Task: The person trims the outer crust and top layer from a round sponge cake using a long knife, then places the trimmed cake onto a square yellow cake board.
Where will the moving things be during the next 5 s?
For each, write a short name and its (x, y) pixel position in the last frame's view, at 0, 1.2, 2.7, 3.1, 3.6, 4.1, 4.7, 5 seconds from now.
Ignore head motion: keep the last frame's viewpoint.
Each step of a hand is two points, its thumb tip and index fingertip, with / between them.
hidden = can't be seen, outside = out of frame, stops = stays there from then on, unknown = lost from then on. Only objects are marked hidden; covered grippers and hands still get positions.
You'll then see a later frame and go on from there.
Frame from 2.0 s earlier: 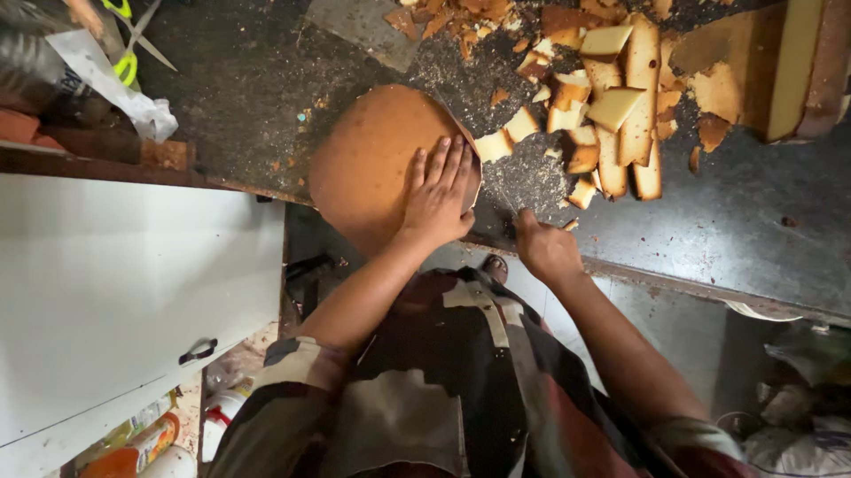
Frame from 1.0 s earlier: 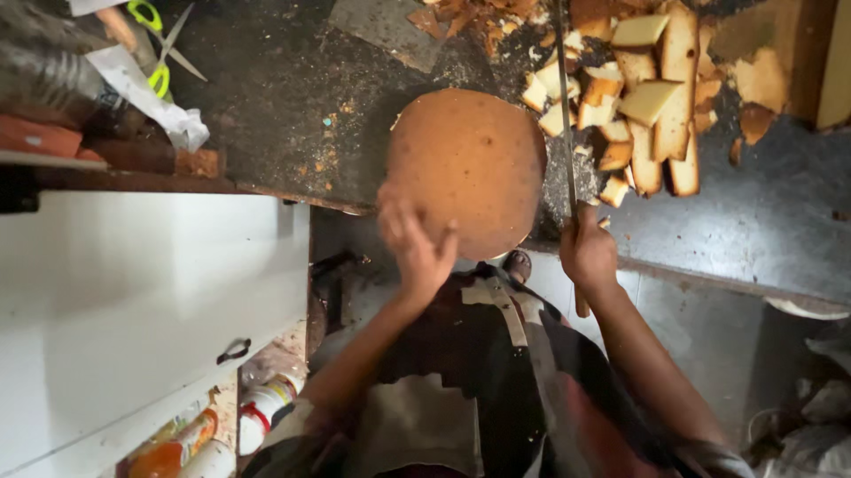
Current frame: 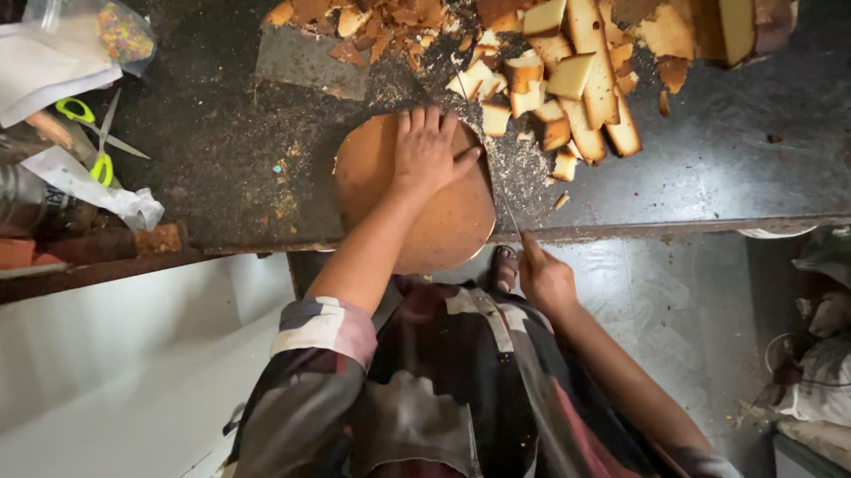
round sponge cake: (414, 190) (408, 211) (427, 176) (427, 176) (438, 177) (431, 172) (433, 172) (424, 182)
long knife with wooden handle: (503, 193) (496, 176) (505, 193) (487, 211) (494, 254) (441, 245) (506, 256) (541, 108)
left hand: (477, 151)/(446, 115) (345, 180)/(330, 155) (481, 203)/(464, 158) (483, 204)/(466, 159) (441, 212)/(414, 169) (439, 206)/(411, 164) (420, 185)/(386, 143) (389, 208)/(341, 182)
right hand: (522, 254)/(525, 229) (506, 246)/(503, 239) (525, 231)/(530, 254) (501, 245)/(507, 263) (505, 274)/(512, 293) (456, 265)/(466, 282) (524, 269)/(536, 293) (553, 134)/(549, 157)

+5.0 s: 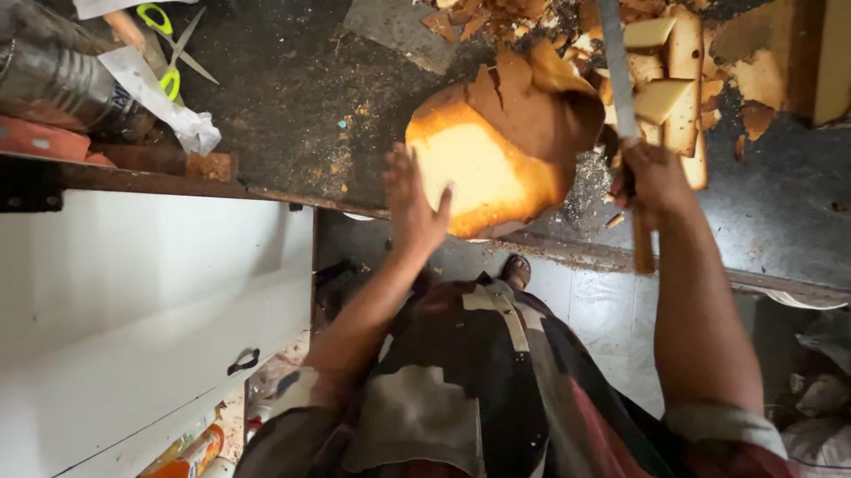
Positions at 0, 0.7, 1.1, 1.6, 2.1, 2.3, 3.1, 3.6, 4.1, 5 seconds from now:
round sponge cake: (489, 162) (493, 160) (466, 158) (465, 151) (465, 165) (441, 163) (431, 174) (424, 176) (423, 177) (428, 186)
long knife with wooden handle: (625, 113) (605, 130) (609, 69) (553, 194) (551, 229) (547, 234) (523, 209) (530, 221) (514, 197) (518, 181)
thin brown sheet of cake crust: (535, 104) (608, 65) stops
left hand: (447, 181)/(406, 144) (440, 120)/(432, 104) (439, 215)/(405, 192) (543, 190)/(537, 146) (553, 160)/(545, 101) (507, 130)/(483, 91) (495, 136)/(472, 102) (484, 124)/(444, 98) (491, 135)/(469, 94) (514, 206)/(495, 146)
right hand: (631, 142)/(620, 165) (594, 198)/(596, 202) (601, 122)/(613, 98) (543, 270)/(570, 231) (557, 285)/(567, 257) (550, 283)/(559, 250) (540, 274)/(545, 234) (542, 279)/(551, 246) (520, 244)/(527, 212) (533, 225)/(533, 193)

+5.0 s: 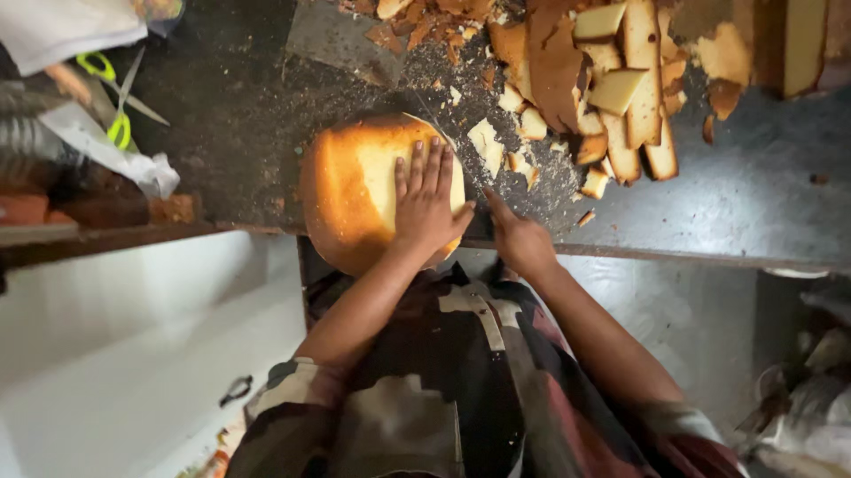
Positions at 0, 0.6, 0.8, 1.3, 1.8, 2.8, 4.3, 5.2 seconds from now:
round sponge cake: (383, 194) (405, 190) (397, 180) (392, 170) (391, 177) (405, 184) (408, 191) (394, 188)
long knife with wooden handle: (475, 179) (539, 172) (504, 193) (486, 179) (487, 192) (489, 175) (516, 216) (513, 227)
left hand: (471, 205)/(445, 148) (399, 134)/(351, 110) (474, 164)/(453, 118) (483, 194)/(453, 142) (473, 206)/(450, 145) (457, 127)/(427, 95) (483, 210)/(466, 151) (466, 215)/(459, 154)
right hand: (495, 222)/(491, 189) (557, 235)/(557, 202) (523, 238)/(525, 206) (507, 235)/(508, 199) (511, 255)/(514, 213) (521, 234)/(518, 200) (543, 280)/(543, 242) (538, 281)/(535, 246)

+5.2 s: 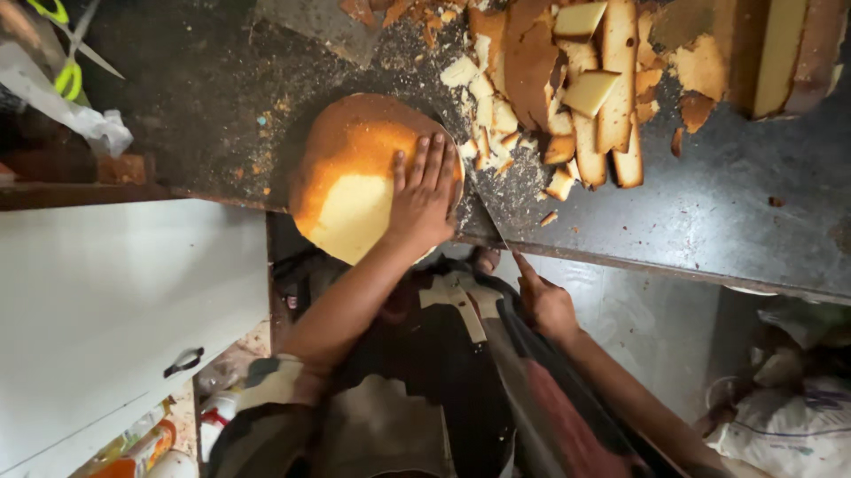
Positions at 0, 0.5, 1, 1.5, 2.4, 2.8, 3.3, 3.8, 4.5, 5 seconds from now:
round sponge cake: (376, 179) (365, 178) (375, 190) (378, 175) (346, 174) (353, 161) (364, 180) stops
long knife with wooden handle: (495, 226) (469, 201) (494, 227) (481, 202) (444, 183) (445, 153) (460, 172) (464, 211) (488, 226) (480, 210)
left hand: (448, 211)/(444, 148) (449, 215)/(433, 154) (367, 124)/(322, 114) (457, 172)/(435, 125) (429, 181)/(411, 134) (433, 161)/(415, 117) (431, 139)/(404, 97) (428, 143)/(404, 106) (441, 139)/(416, 121) (445, 173)/(428, 127)
right hand: (516, 281)/(515, 246) (490, 252)/(490, 215) (521, 285)/(520, 253) (499, 258)/(500, 221) (465, 231)/(464, 196) (459, 194)/(459, 165) (476, 222)/(476, 186) (478, 263)/(485, 226) (506, 278)/(510, 265) (488, 254)/(490, 229)

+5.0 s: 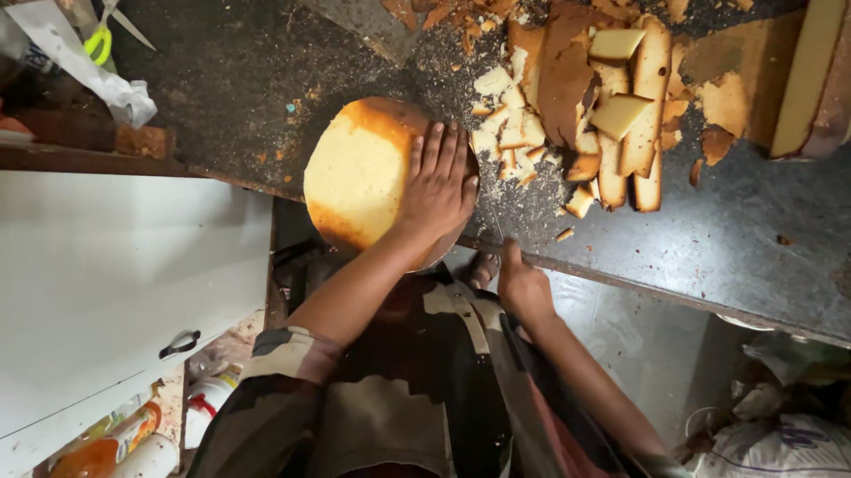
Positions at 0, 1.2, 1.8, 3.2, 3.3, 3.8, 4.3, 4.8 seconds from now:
round sponge cake: (390, 183) (404, 174) (405, 173) (421, 174) (424, 176) (425, 175) (410, 177) (385, 172)
long knife with wooden handle: (500, 219) (503, 209) (500, 232) (547, 165) (537, 165) (520, 201) (524, 214) (487, 208)
left hand: (470, 180)/(458, 132) (484, 173)/(467, 127) (493, 198)/(472, 142) (456, 105)/(427, 91) (482, 118)/(458, 90) (500, 172)/(492, 126) (463, 222)/(483, 166) (462, 203)/(451, 150)
right hand: (504, 264)/(508, 239) (504, 248)/(513, 234) (514, 290)/(523, 276) (561, 231)/(569, 218) (547, 233)/(555, 206) (527, 251)/(533, 218) (537, 270)/(544, 238) (497, 263)/(501, 227)

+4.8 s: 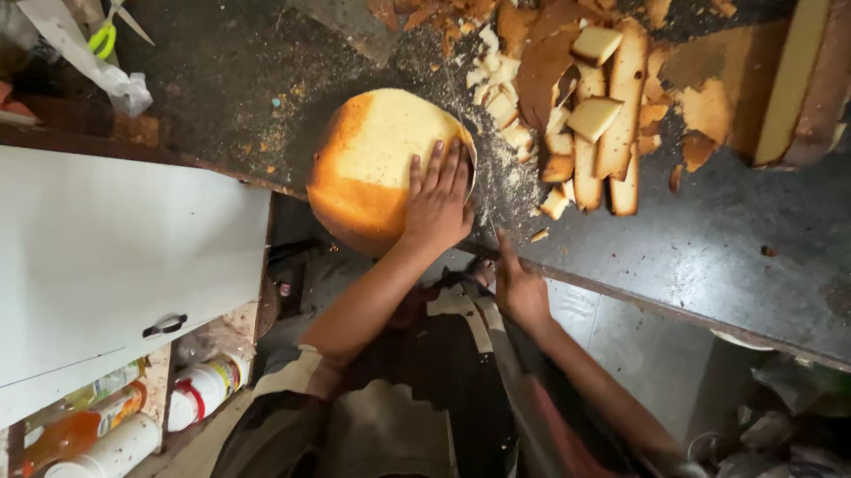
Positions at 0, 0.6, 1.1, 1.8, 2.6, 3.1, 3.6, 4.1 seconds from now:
round sponge cake: (391, 173) (392, 167) (381, 172) (366, 173) (363, 183) (383, 164) (377, 163) (387, 168)
long knife with wooden handle: (491, 212) (490, 185) (483, 201) (493, 229) (487, 237) (495, 186) (476, 181) (502, 218)
left hand: (466, 206)/(458, 153) (465, 209)/(467, 150) (464, 203)/(448, 143) (446, 215)/(440, 154) (426, 208)/(382, 164) (331, 155)/(281, 136) (456, 185)/(449, 141) (409, 101)/(382, 85)
right hand: (499, 268)/(504, 231) (501, 237)/(505, 208) (499, 252)/(500, 218) (509, 282)/(510, 248) (519, 303)/(517, 272) (498, 231)/(505, 199) (486, 231)/(488, 198) (515, 281)/(522, 250)

